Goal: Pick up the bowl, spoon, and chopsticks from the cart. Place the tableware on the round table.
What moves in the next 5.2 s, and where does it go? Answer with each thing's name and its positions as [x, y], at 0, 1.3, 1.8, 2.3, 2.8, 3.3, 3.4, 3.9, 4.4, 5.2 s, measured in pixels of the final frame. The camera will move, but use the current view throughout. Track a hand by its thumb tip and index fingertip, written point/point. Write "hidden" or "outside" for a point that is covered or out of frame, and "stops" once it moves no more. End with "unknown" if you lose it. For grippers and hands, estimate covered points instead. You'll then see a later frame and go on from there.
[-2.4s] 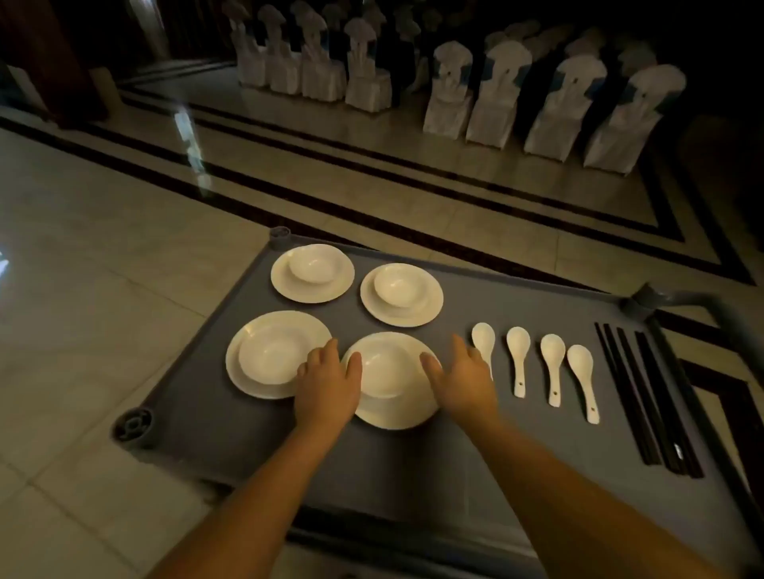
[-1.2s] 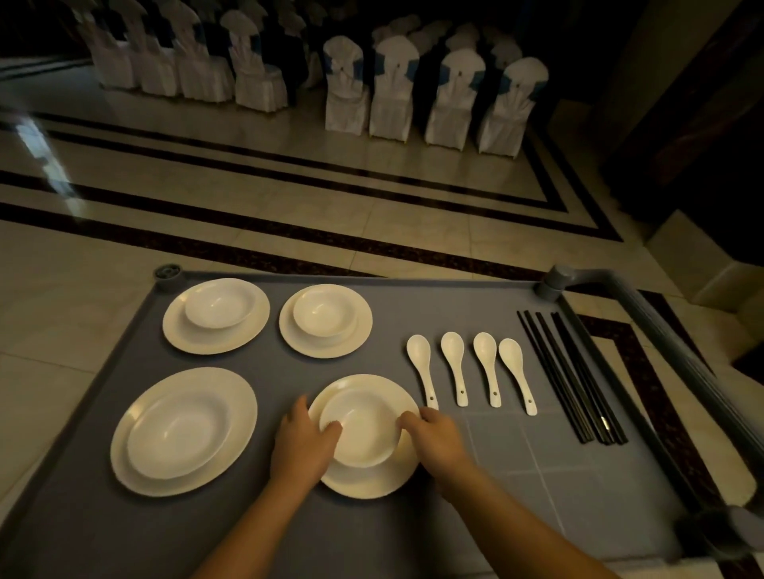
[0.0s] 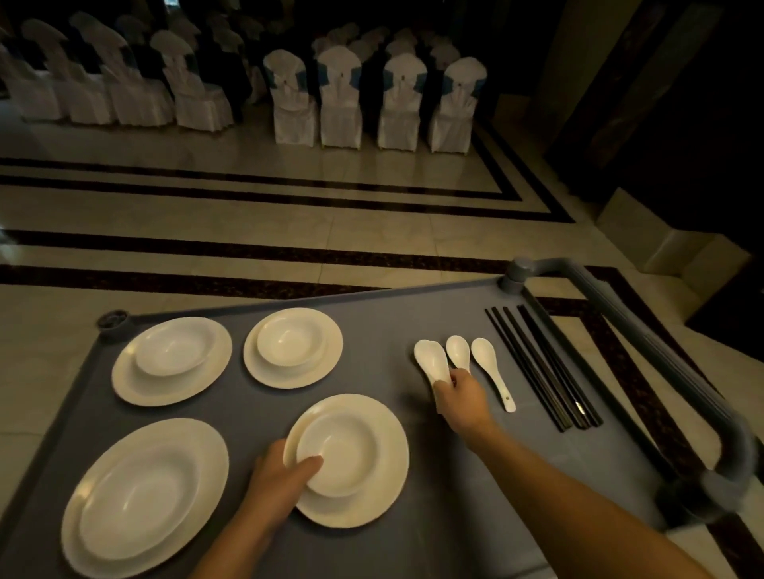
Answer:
white bowl on plate: [344, 458] [355, 455] [355, 455] [355, 456] [351, 459] [357, 455] [357, 448] [339, 478] outside hidden
white ceramic spoon: [436, 367] [513, 358] [521, 356] [491, 350] [399, 417] [416, 416] [415, 407] [381, 390] outside hidden
pair of black chopsticks: [529, 370] [523, 351] [533, 373] [490, 373] [420, 445] [427, 452] [428, 440] [402, 415] outside hidden
left hand: [319, 463]/[309, 450] [327, 458]/[312, 443] [326, 458]/[311, 441] [326, 450]/[309, 443] [326, 450]/[309, 447] [333, 438]/[312, 415] [330, 432]/[312, 409] [283, 488]/[246, 473] outside unknown
right hand: [439, 382]/[439, 386] [525, 379]/[532, 376] [525, 377]/[538, 382] [470, 368]/[469, 374] [368, 431]/[396, 435] [387, 430]/[393, 435] [387, 422]/[394, 420] [353, 421]/[349, 420] outside unknown

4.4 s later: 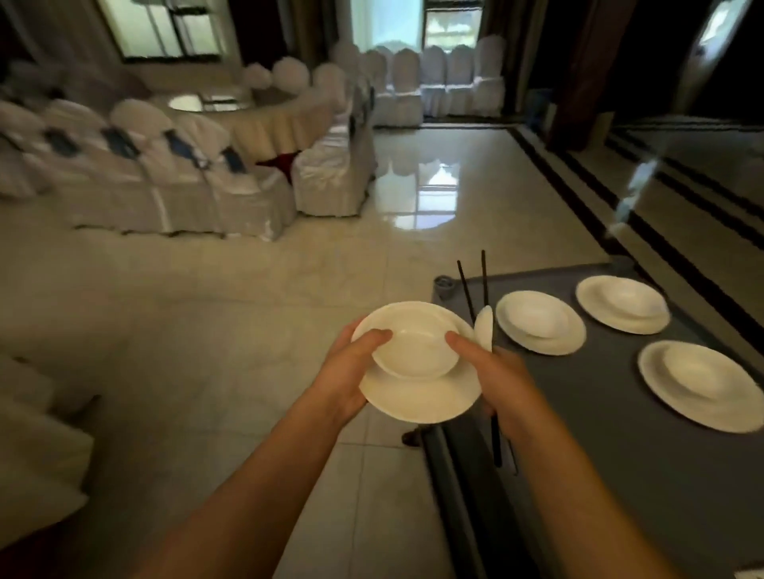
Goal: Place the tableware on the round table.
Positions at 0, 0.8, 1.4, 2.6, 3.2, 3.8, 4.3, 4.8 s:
white bowl on plate: [417, 356] outside hidden outside outside outside stops
white ceramic spoon: [483, 331] outside outside outside outside outside outside outside
pair of black chopsticks: [488, 361] outside outside outside outside outside outside outside
right hand: [447, 333]/[453, 339] outside outside outside outside outside outside outside

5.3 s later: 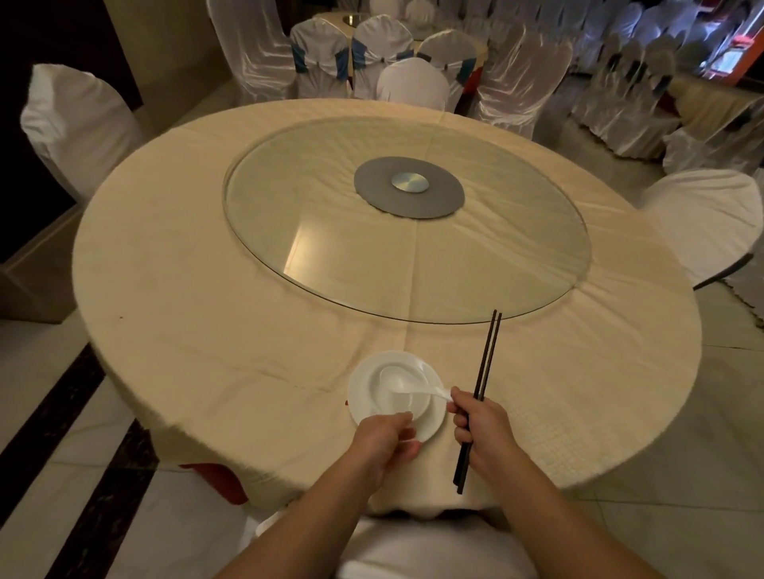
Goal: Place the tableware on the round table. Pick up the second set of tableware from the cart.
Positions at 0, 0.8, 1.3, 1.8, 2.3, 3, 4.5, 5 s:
pair of black chopsticks: [479, 400] [470, 401] [505, 388] [477, 402] [467, 412] [436, 419] [414, 375] [414, 375]
left hand: [410, 417]/[411, 427] [385, 445]/[378, 447] [484, 462]/[490, 473] [471, 458]/[480, 480] [467, 464]/[474, 496] [442, 480]/[452, 486] [500, 434]/[492, 410] outside
right hand: [449, 394]/[448, 400] [448, 389]/[448, 396] [492, 374]/[480, 389] [470, 428]/[456, 428] [462, 439]/[449, 444] [435, 442]/[428, 454] [545, 461]/[556, 455] outside

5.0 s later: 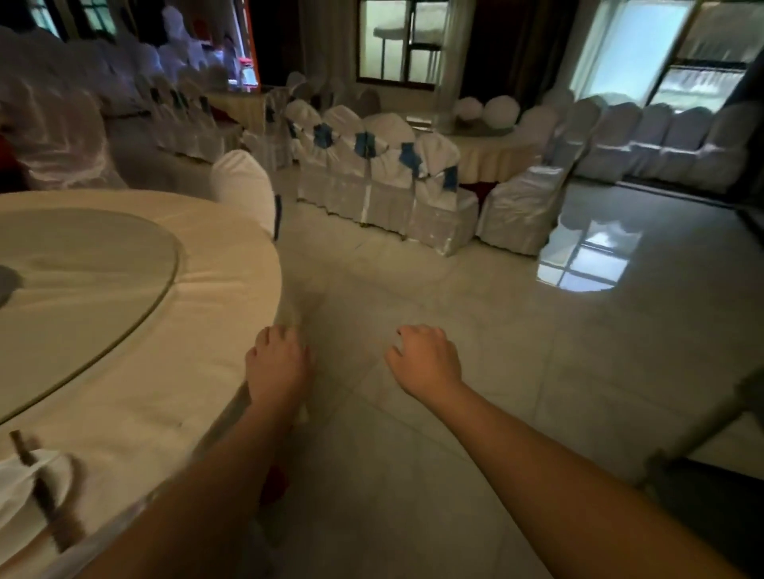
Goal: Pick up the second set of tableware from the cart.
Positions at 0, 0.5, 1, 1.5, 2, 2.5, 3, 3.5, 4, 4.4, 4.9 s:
left hand: [310, 346]/[294, 333] [558, 345]/[542, 326] [696, 358]/[687, 340] outside outside outside outside outside outside outside outside
right hand: [392, 344]/[401, 337] [639, 383]/[651, 378] outside outside outside outside outside outside outside unknown

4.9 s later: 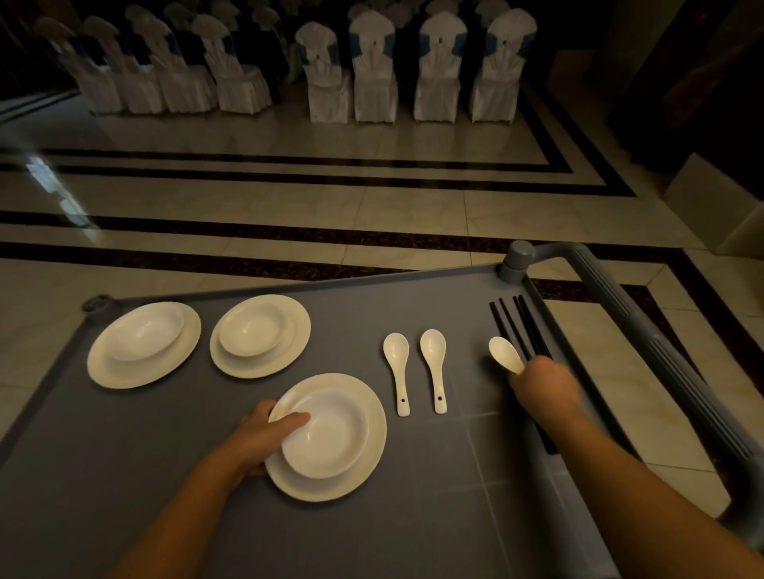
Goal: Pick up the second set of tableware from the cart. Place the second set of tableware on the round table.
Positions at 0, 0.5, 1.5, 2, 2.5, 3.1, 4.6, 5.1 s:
white bowl on plate: [326, 436] [328, 434] [333, 439] [264, 439] outside hidden hidden hidden
white ceramic spoon: [509, 357] [511, 346] [381, 394] [310, 376] outside hidden hidden hidden
pair of black chopsticks: [525, 372] [529, 376] [388, 430] [322, 409] outside hidden hidden hidden
left hand: [305, 412]/[287, 408] [306, 410]/[288, 408] [307, 426]/[286, 411] [229, 430]/[215, 413] outside unknown
right hand: [517, 380]/[529, 383] [517, 368]/[527, 375] [346, 422]/[368, 419] [272, 409]/[302, 402] outside unknown

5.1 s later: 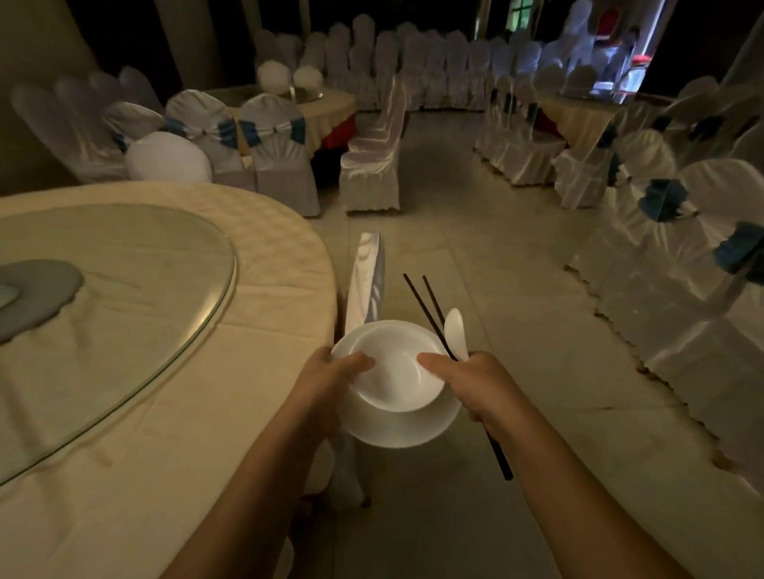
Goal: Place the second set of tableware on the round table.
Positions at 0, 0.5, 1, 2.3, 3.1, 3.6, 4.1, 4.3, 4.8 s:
white bowl on plate: [396, 378] [376, 286] [305, 247] [271, 324] stops
white ceramic spoon: [456, 335] [410, 230] [316, 193] [267, 286] [284, 271] [278, 290] [273, 308] [270, 309] [281, 277]
pair of black chopsticks: [461, 375] [424, 257] [336, 211] [282, 290] [302, 278] [301, 298] [307, 300] [309, 301] [304, 278]
left hand: [373, 358]/[356, 349] [361, 268]/[338, 273] [286, 239]/[272, 244] [258, 316]/[233, 344] [273, 280]/[277, 280] [273, 306]/[279, 302] [278, 309]/[284, 307] [281, 309]/[286, 309] [273, 288]/[277, 288]
right hand: [424, 353]/[436, 366] [395, 249]/[402, 261] [309, 214]/[323, 220] [266, 295]/[276, 301] [299, 282]/[308, 289] [286, 289]/[278, 289] [278, 300]/[273, 305] [277, 300]/[267, 307] [310, 272]/[321, 279]

